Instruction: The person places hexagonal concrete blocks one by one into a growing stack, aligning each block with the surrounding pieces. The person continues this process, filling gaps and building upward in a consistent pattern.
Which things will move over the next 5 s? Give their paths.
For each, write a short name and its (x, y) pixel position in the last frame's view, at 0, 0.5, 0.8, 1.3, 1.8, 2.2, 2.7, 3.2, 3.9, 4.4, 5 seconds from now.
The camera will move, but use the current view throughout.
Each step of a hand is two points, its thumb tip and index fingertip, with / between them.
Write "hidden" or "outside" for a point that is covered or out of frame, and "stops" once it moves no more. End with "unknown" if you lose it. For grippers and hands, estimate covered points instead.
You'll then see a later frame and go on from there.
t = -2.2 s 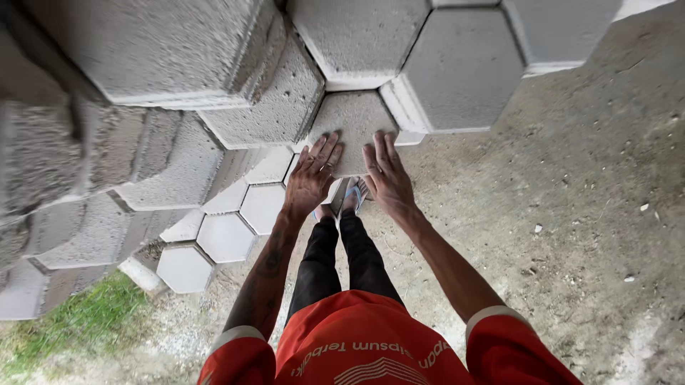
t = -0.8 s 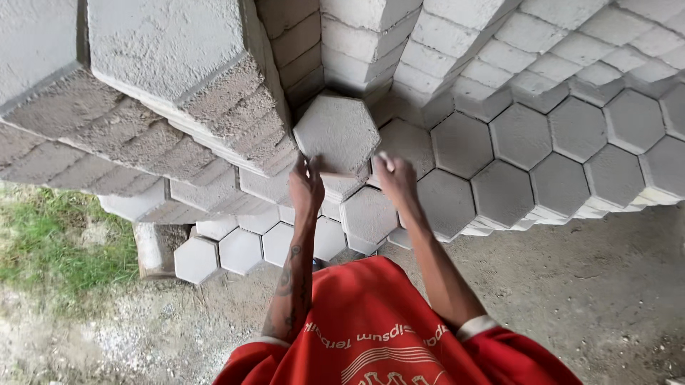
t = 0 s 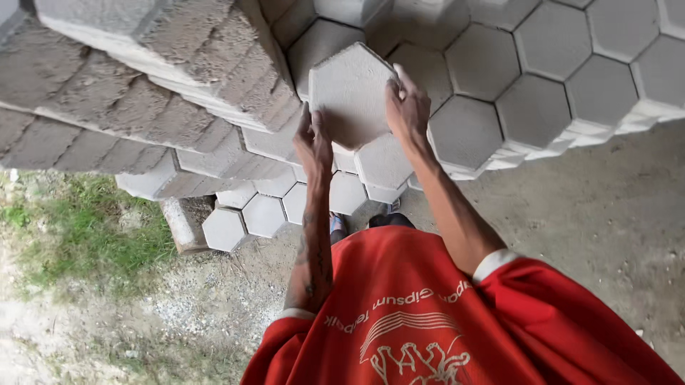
gray hexagonal concrete block: (351, 94) (395, 187) (393, 167) (396, 160) (394, 153) (392, 155) (374, 155) (374, 155) (374, 155) hidden hidden
gray hexagonal concrete block: (319, 45) (319, 45) (319, 45) (319, 45) (319, 45) (319, 45) (319, 45) (319, 45) (338, 102) (384, 166) (392, 163)
left hand: (316, 117)/(306, 108) (377, 178)/(368, 172) (375, 164)/(369, 157) (378, 205)/(387, 177) (375, 189)/(386, 168) (377, 191)/(385, 169) (377, 192)/(380, 173) (312, 124)/(307, 118) (313, 123)/(300, 124) (359, 167)/(344, 161) (377, 193)/(364, 159)
right hand: (392, 85)/(397, 70) (426, 199)/(432, 195) (420, 181)/(427, 175) (396, 201)/(405, 178) (393, 191)/(403, 170) (394, 192)/(403, 170) (383, 155)/(387, 138) (354, 86)/(369, 86) (356, 78)/(366, 72) (422, 172)/(427, 167) (407, 189)/(427, 173)

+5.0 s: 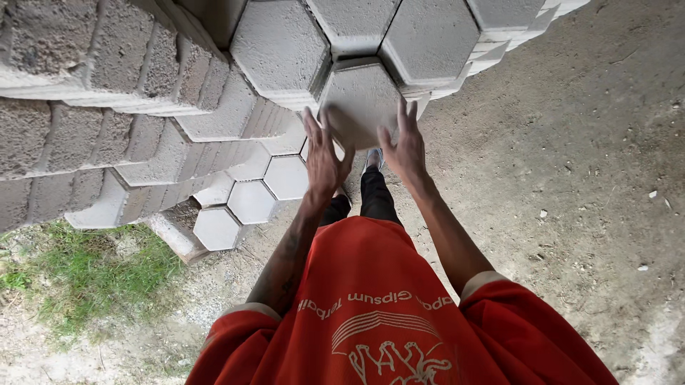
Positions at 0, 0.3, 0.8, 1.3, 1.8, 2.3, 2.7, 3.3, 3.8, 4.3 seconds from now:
gray hexagonal concrete block: (361, 105) (359, 103) (359, 89) (354, 92) stops
gray hexagonal concrete block: outside outside outside outside outside outside outside outside (46, 204) (286, 190)
left hand: (350, 146)/(322, 110) (349, 155)/(347, 124) (343, 136)/(348, 100) (347, 146)/(347, 109) (175, 148)/(162, 125) outside outside outside outside (270, 197)/(262, 188)
right hand: (383, 129)/(402, 102) (376, 149)/(379, 122) (370, 131)/(375, 104) (373, 143)/(376, 114) (332, 122)/(334, 91) unknown

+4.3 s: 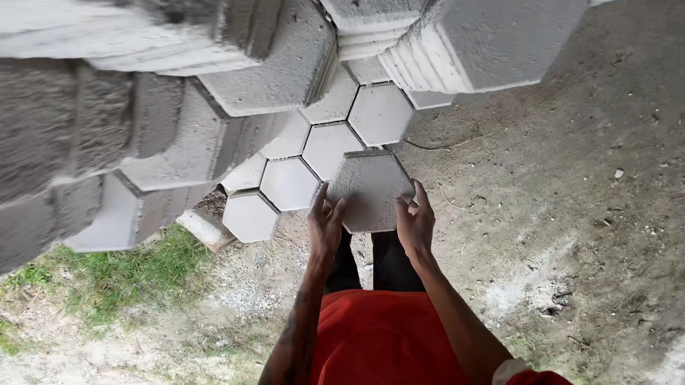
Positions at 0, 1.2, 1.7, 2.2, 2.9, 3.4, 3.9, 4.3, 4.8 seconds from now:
gray hexagonal concrete block: (369, 192) (360, 102) (360, 84) stops
gray hexagonal concrete block: hidden hidden hidden hidden outside outside (320, 131) (379, 164) (366, 113)
left hand: (348, 205)/(329, 189) (335, 112)/(341, 113) (331, 128)/(333, 133) (264, 239)/(270, 218) unknown
right hand: (398, 203)/(412, 184) (388, 104)/(385, 98) (383, 121)/(391, 115) (331, 189)/(331, 167) unknown

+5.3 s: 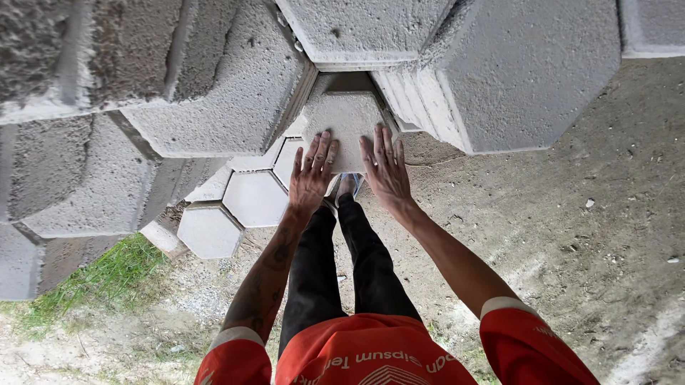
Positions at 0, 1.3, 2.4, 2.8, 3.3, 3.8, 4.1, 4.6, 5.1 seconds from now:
gray hexagonal concrete block: (345, 130) (349, 87) (349, 87) (349, 87) (349, 87) (349, 87) (349, 87) hidden hidden
gray hexagonal concrete block: hidden hidden hidden (238, 208) (355, 196) (348, 129) (350, 125) (352, 113) (349, 89)
left hand: (336, 175)/(337, 148) (151, 324)/(159, 259) unknown

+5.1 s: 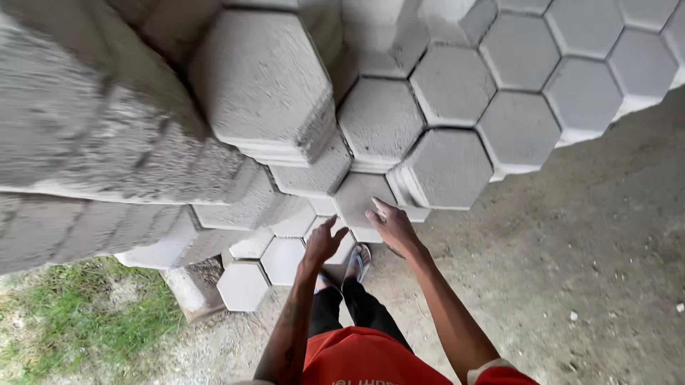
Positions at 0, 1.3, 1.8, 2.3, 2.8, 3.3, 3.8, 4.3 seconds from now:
gray hexagonal concrete block: (260, 75) (275, 132) (285, 131) (299, 128) (340, 186) (376, 222) (371, 209) (368, 197)
left hand: (350, 232)/(339, 218) (265, 195)/(274, 220) (249, 200)/(212, 193) (264, 189)/(229, 180) (313, 249)/(284, 223) (353, 239)/(340, 226) (354, 215)/(349, 211) (362, 228)/(347, 204)
right hand: (368, 217)/(372, 202) (318, 117)/(311, 124) (326, 167)/(377, 148) (347, 155)/(347, 149) (388, 223)/(399, 195) (398, 241)/(408, 230) (389, 227)/(397, 220) (377, 227)/(391, 205)

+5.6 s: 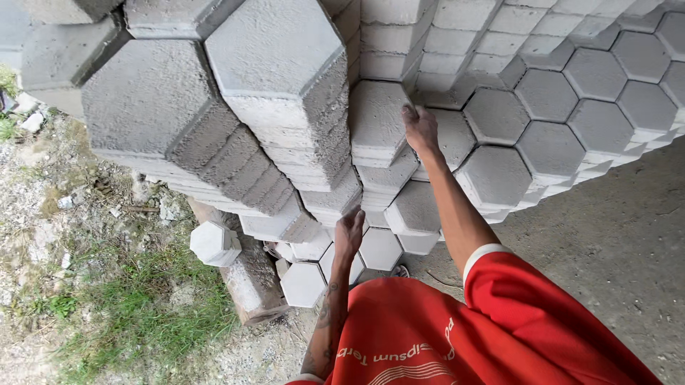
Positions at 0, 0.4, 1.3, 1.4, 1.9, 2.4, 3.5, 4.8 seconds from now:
gray hexagonal concrete block: (377, 115) (390, 125) (411, 137) (422, 147) (447, 211) (436, 202) (436, 186) (441, 182)
gray hexagonal concrete block: hidden hidden hidden hidden (428, 116) (428, 116) (428, 116) (407, 129)
left hand: (363, 216)/(362, 209) (381, 162)/(359, 156) (401, 163)/(377, 162) (408, 170)/(384, 168) (424, 214)/(410, 206) (417, 201)/(406, 197) (428, 226)/(427, 209) (388, 168)/(389, 172)
right hand: (400, 111)/(406, 111) (422, 156)/(421, 163) (438, 122)/(439, 104) (455, 136)/(454, 122) (475, 213)/(481, 206) (457, 210)/(464, 206) (438, 214)/(441, 201) (401, 119)/(406, 111)

